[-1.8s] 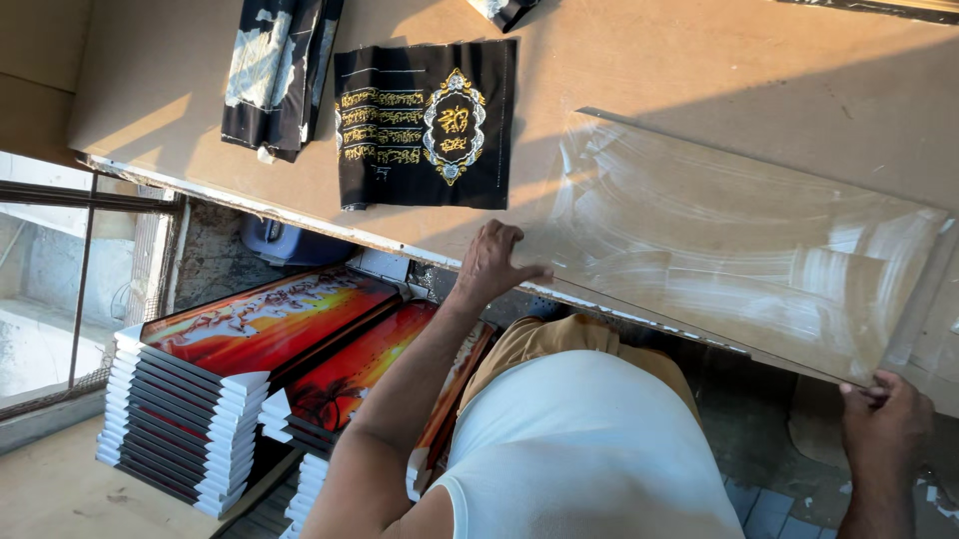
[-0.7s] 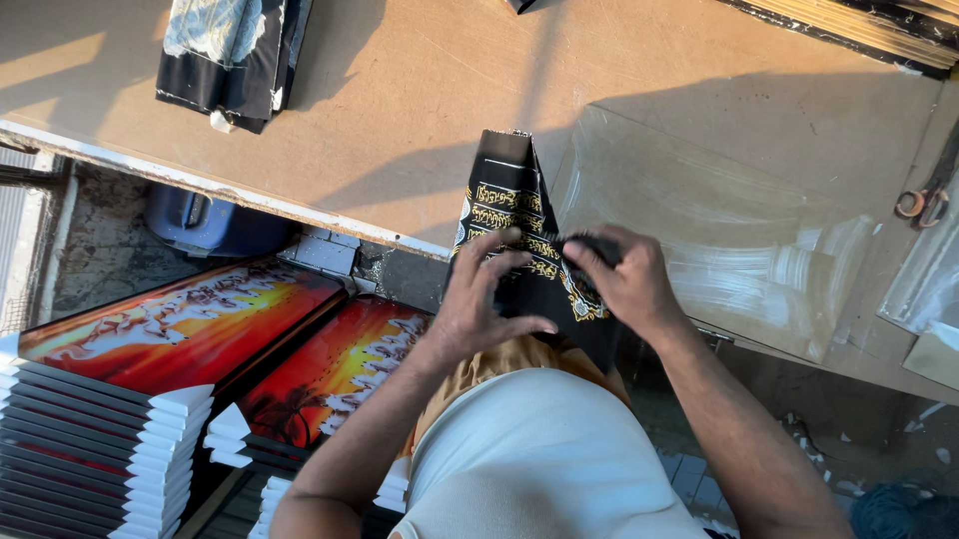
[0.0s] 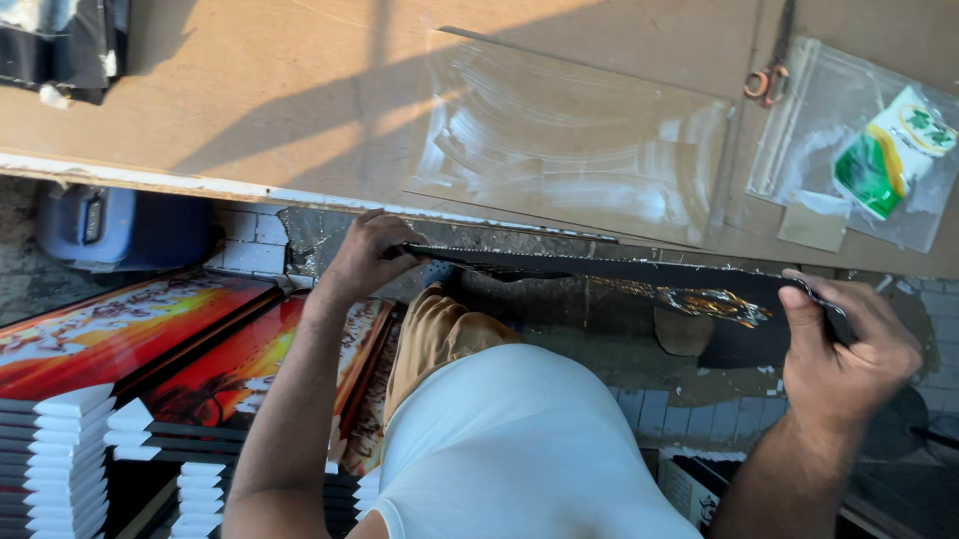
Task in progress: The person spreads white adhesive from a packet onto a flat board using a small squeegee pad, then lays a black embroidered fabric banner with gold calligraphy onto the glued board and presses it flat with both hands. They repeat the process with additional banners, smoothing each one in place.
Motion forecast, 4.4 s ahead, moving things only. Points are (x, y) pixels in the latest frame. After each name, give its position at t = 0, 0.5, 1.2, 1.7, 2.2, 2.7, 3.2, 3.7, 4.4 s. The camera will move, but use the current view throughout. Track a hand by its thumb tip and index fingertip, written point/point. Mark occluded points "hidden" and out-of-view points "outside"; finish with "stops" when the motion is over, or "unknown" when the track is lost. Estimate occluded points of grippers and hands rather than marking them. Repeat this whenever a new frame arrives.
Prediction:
black embroidered banner with gold calligraphy: (614, 284) (605, 274) (601, 110) (603, 81) (609, 72) (627, 57) (631, 59) (624, 66) (616, 70)
left hand: (424, 263)/(422, 246) (440, 243)/(438, 232) outside/(457, 11) outside outside outside outside outside (452, 20)/(449, 26)
right hand: (789, 290)/(801, 288) (780, 314)/(787, 306) (784, 85)/(784, 88) (759, 48)/(766, 48) (769, 44)/(771, 45) (803, 29)/(809, 26) (809, 33)/(809, 41) (797, 58)/(789, 63) (775, 99)/(771, 106)

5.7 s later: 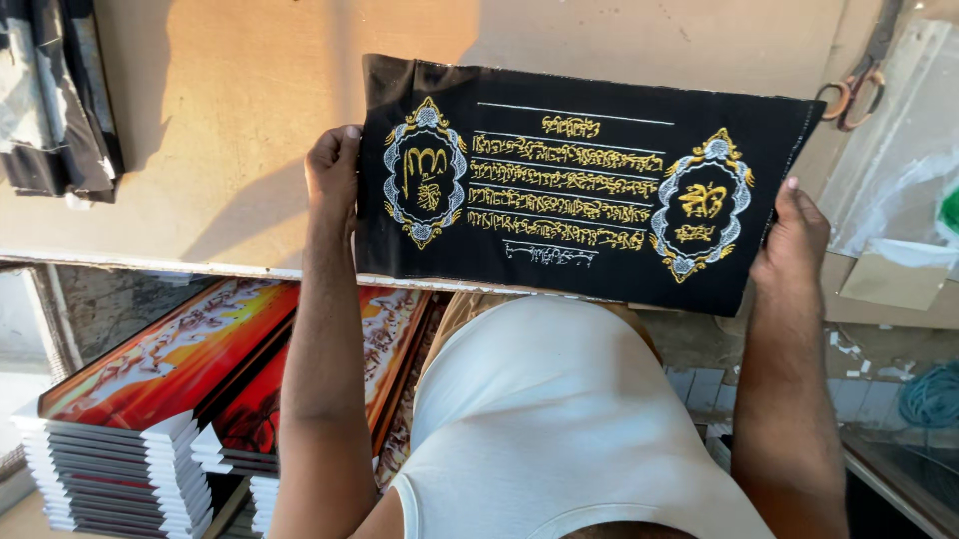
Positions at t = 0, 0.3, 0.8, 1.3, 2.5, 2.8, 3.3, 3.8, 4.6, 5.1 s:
black embroidered banner with gold calligraphy: (569, 183) (557, 183) (557, 184) (548, 189) (548, 191) (549, 191) (546, 193) (549, 189) (550, 189) (535, 188)
left hand: (357, 123)/(371, 129) (355, 134)/(364, 140) (351, 136)/(356, 142) (415, 133)/(379, 102) (448, 155)/(390, 98) (447, 173)/(390, 117) (434, 203)/(382, 144) (379, 195)/(342, 145) (437, 160)/(382, 100) (434, 159)/(378, 100)
right hand: (794, 177)/(774, 174) (802, 183)/(782, 175) (808, 184)/(784, 171) (722, 174)/(766, 147) (680, 181)/(761, 134) (650, 198)/(736, 151) (654, 250)/(724, 202) (654, 245)/(727, 201) (656, 183)/(733, 130) (441, 212)/(467, 123)

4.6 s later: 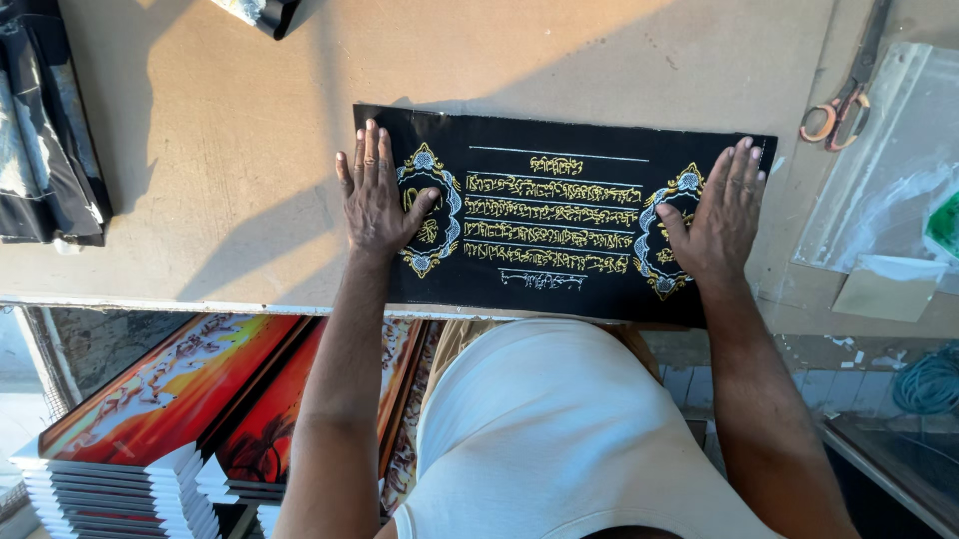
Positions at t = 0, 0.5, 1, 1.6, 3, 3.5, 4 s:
left hand: (437, 190)/(378, 131) (434, 189)/(375, 132) (434, 189)/(374, 132) (434, 188)/(373, 133) (448, 301)/(403, 257) (454, 321)/(396, 264) (453, 328)/(392, 269)
right hand: (657, 205)/(732, 150) (444, 244)/(465, 152) (666, 191)/(751, 151) (682, 271)/(760, 237) (359, 183)/(344, 124) (373, 180)/(359, 125) (363, 207)/(349, 127)

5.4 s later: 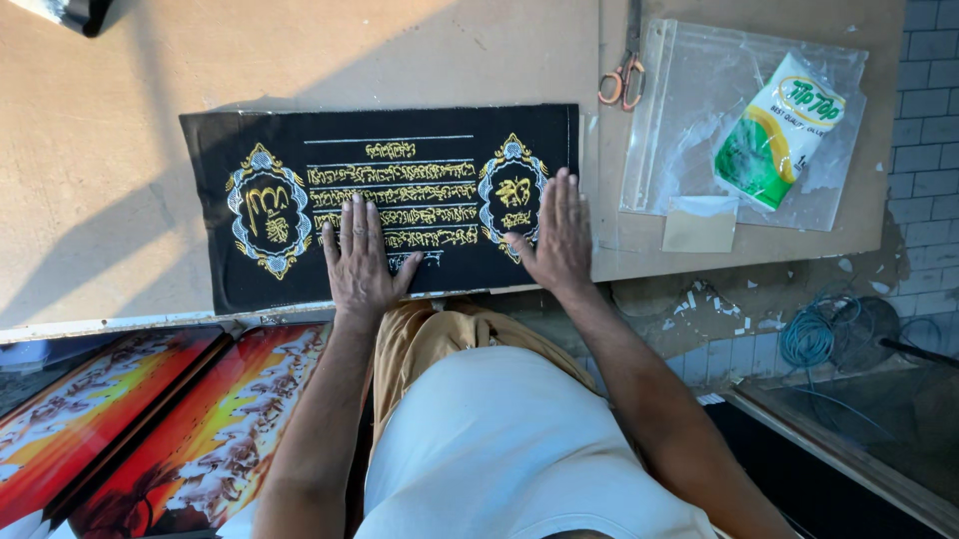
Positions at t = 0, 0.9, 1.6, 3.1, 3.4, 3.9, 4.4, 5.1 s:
black embroidered banner with gold calligraphy: (390, 205) (397, 228) (376, 2) hidden hidden hidden hidden hidden
rectangular tan board: hidden (403, 146) (403, 146) (403, 202) stops
small square squeegee pad: (700, 225) (700, 225) (700, 225) (700, 225) (699, 230) (751, 233) (790, 172) (758, 153)
green and white glue packet: (778, 132) (778, 132) (778, 132) (778, 132) (778, 132) (778, 132) (783, 134) (757, 145)
left hand: (419, 254)/(366, 205) (383, 316)/(310, 331) (336, 124)/(340, 136) (261, 208)/(232, 208) (302, 197)/(246, 179) (574, 170)/(563, 140) (875, 102)/(845, 97) (843, 154)/(784, 132)
right hand: (500, 237)/(549, 178) (528, 314)/(534, 270) (614, 305)/(685, 277) (554, 259)/(581, 245) (663, 244)/(720, 256) (757, 250)/(757, 241) (784, 200)/(798, 182) (740, 161)/(750, 146)

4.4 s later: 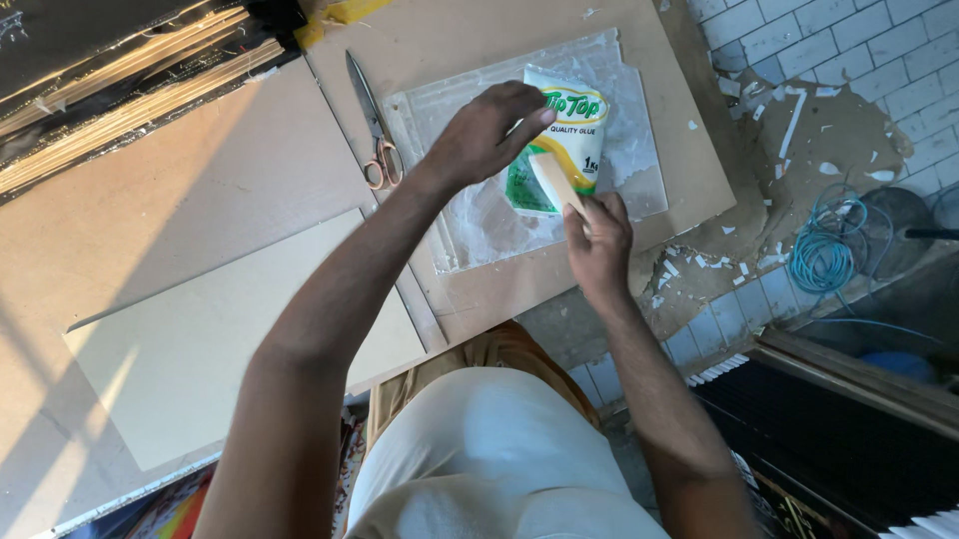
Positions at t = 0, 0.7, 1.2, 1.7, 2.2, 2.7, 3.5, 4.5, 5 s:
rectangular tan board: (232, 338) (232, 338) (232, 338) (232, 338) (273, 332) (273, 339) (254, 355) (250, 313) (244, 310)
small square squeegee pad: (557, 186) (527, 172) (508, 216) (471, 210) (402, 362) (177, 474) (205, 491) (209, 537) (168, 514)
green and white glue packet: (559, 139) (566, 146) (567, 143) (564, 174) stops
left hand: (550, 117)/(544, 111) (604, 146)/(571, 131) (609, 146)/(576, 121) (278, 222)/(283, 211) (125, 347)/(87, 314) (164, 367)/(121, 329) (161, 377)/(121, 350) (212, 399)/(197, 344) (214, 396)/(201, 342)
right hand: (569, 212)/(570, 192) (523, 185)/(521, 171) (521, 227)/(513, 203) (509, 240)/(498, 214) (439, 363)/(443, 340) (246, 465)/(222, 450) (256, 478)/(260, 463) (269, 525)/(253, 510) (227, 497)/(226, 495)

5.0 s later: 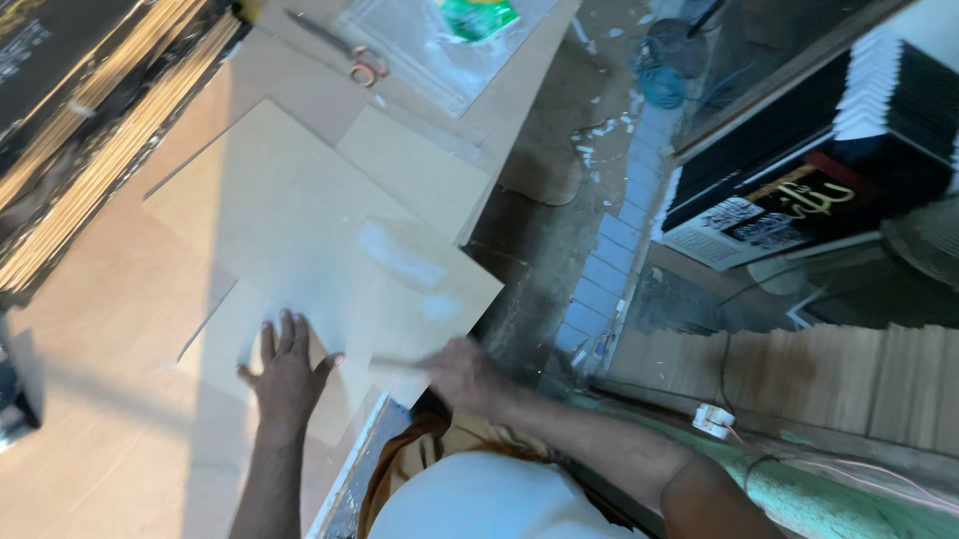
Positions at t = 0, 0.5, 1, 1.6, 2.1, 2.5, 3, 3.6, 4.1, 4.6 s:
rectangular tan board: (322, 252) (328, 247) (397, 263) (383, 258) (379, 261) (379, 261) (379, 261) (379, 261) (378, 273) (322, 281)
small square squeegee pad: (399, 377) (434, 364) (542, 223) (475, 203) (470, 219) (373, 382) (451, 171) (340, 329) (440, 362) (506, 281)
left hand: (343, 356)/(299, 315) (348, 356)/(300, 317) (292, 354)/(249, 345) (315, 403)/(256, 369) (319, 409)/(241, 357) (325, 404)/(243, 358) (328, 404)/(247, 356) (322, 394)/(249, 355) (325, 396)/(268, 389) (375, 370)/(315, 346)
right hand: (430, 374)/(427, 378) (459, 369)/(451, 363) (557, 227)/(549, 222) (501, 223)/(484, 207) (480, 244)/(485, 246) (403, 403)/(389, 394) (456, 187)/(461, 182) (369, 337)/(360, 336) (460, 356)/(449, 352) (520, 290)/(514, 281)

